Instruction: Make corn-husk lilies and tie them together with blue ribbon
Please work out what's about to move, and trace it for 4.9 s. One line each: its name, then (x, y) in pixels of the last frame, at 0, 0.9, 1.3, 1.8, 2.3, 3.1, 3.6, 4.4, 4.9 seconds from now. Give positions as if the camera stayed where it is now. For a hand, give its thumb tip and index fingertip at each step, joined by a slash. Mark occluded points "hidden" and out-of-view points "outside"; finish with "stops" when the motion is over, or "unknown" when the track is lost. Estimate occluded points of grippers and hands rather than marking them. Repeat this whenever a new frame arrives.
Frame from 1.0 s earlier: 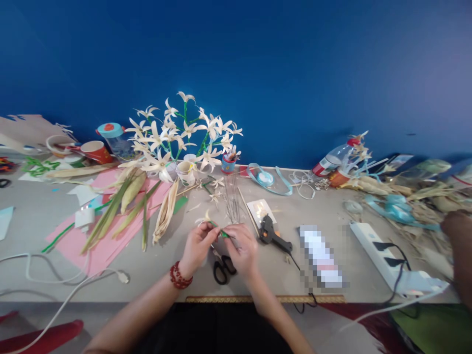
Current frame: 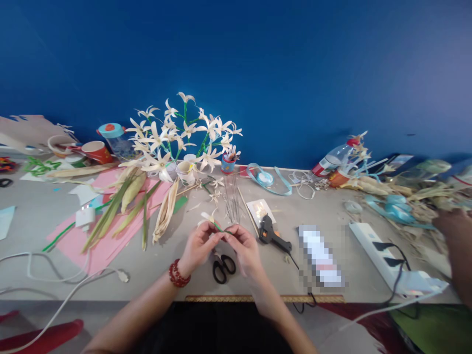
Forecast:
white corn-husk lily with green-wrapped stem: (213, 223) (215, 222) (215, 222) (211, 224) (208, 223) (212, 224) (211, 227) (208, 237) (207, 238)
left hand: (221, 232)/(220, 233) (221, 231)/(221, 234) (220, 231)/(220, 233) (219, 229)/(218, 233) (218, 230)/(219, 231) (222, 234)/(222, 233) (221, 235)/(222, 236) (220, 241)/(223, 242) (219, 241)/(223, 242)
right hand: (225, 235)/(228, 236) (226, 234)/(226, 240) (224, 238)/(224, 240) (227, 239)/(220, 238) (225, 236)/(222, 238) (227, 237)/(228, 238) (228, 238)/(226, 240) (233, 252)/(228, 251) (273, 240)/(274, 229)

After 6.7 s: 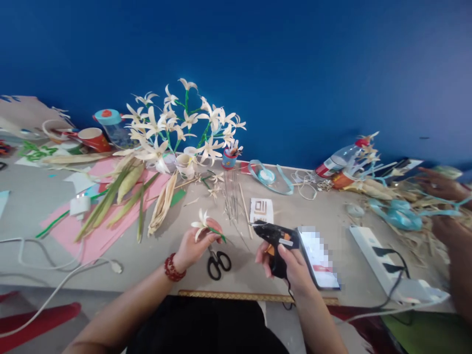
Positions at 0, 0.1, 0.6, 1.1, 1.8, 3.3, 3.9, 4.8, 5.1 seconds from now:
white corn-husk lily with green-wrapped stem: (208, 228) (207, 229) (206, 232) (204, 233) (204, 235) (202, 232) (202, 231) (198, 225) (198, 227)
black hot glue gun: (277, 241) (270, 245) (254, 253) (253, 254) (251, 254) (251, 258) (251, 258) (270, 228) (271, 234)
right hand: (276, 243)/(263, 251) (268, 251)/(257, 258) (250, 263)/(247, 273) (248, 263)/(246, 272) (246, 264)/(248, 271) (246, 265)/(254, 271) (246, 265)/(254, 271) (274, 239)/(273, 228) (259, 245)/(262, 233)

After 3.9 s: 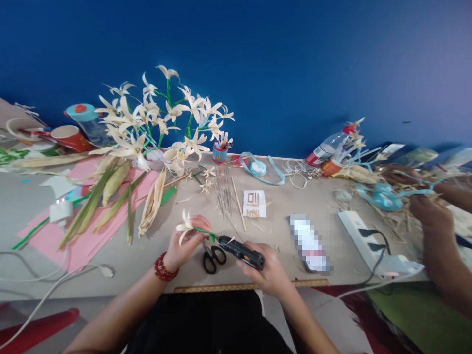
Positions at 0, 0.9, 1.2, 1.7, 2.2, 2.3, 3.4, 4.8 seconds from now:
white corn-husk lily with green-wrapped stem: (192, 228) (189, 222) (189, 225) (192, 232) (196, 234) (197, 235) (198, 226) (193, 240)
black hot glue gun: (242, 253) (262, 220) (262, 227) stops
left hand: (207, 232)/(209, 233) (204, 229)/(205, 230) (204, 232)/(205, 233) (207, 238)/(208, 239) (210, 241)/(212, 241) (210, 242)/(212, 241) (208, 234)/(210, 236) (208, 245)/(213, 245)
right hand: (239, 258)/(247, 263) (267, 229)/(266, 219) (252, 238)/(254, 225) (218, 246)/(213, 249) (221, 241)/(223, 244) (220, 241)/(224, 243) (222, 235)/(224, 235) (218, 249)/(217, 243)

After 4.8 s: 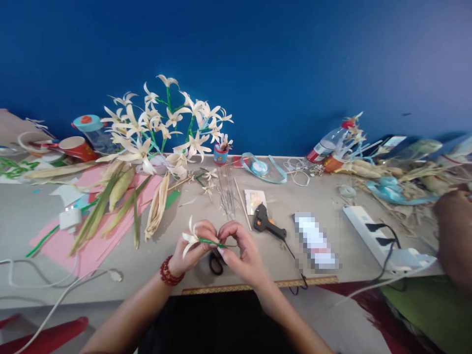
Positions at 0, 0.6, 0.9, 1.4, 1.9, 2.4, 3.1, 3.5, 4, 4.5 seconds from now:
white corn-husk lily with green-wrapped stem: (199, 240) (199, 236) (197, 238) (213, 237) (214, 233) (213, 229) (212, 228) (202, 227) (201, 233) (202, 237)
left hand: (214, 244)/(219, 244) (213, 243)/(217, 243) (211, 244)/(216, 246) (222, 252)/(222, 249) (223, 248)/(221, 244) (221, 244)/(220, 242) (219, 243)/(218, 240) (214, 240)/(215, 241) (215, 245)/(216, 244) (216, 247)/(217, 246)
right hand: (224, 248)/(223, 242) (226, 246)/(227, 241) (227, 245)/(222, 245) (220, 242)/(220, 241) (217, 239)/(224, 241) (216, 236)/(222, 237) (213, 234)/(218, 234) (219, 254)/(224, 241) (224, 244)/(227, 246) (224, 244)/(228, 244)

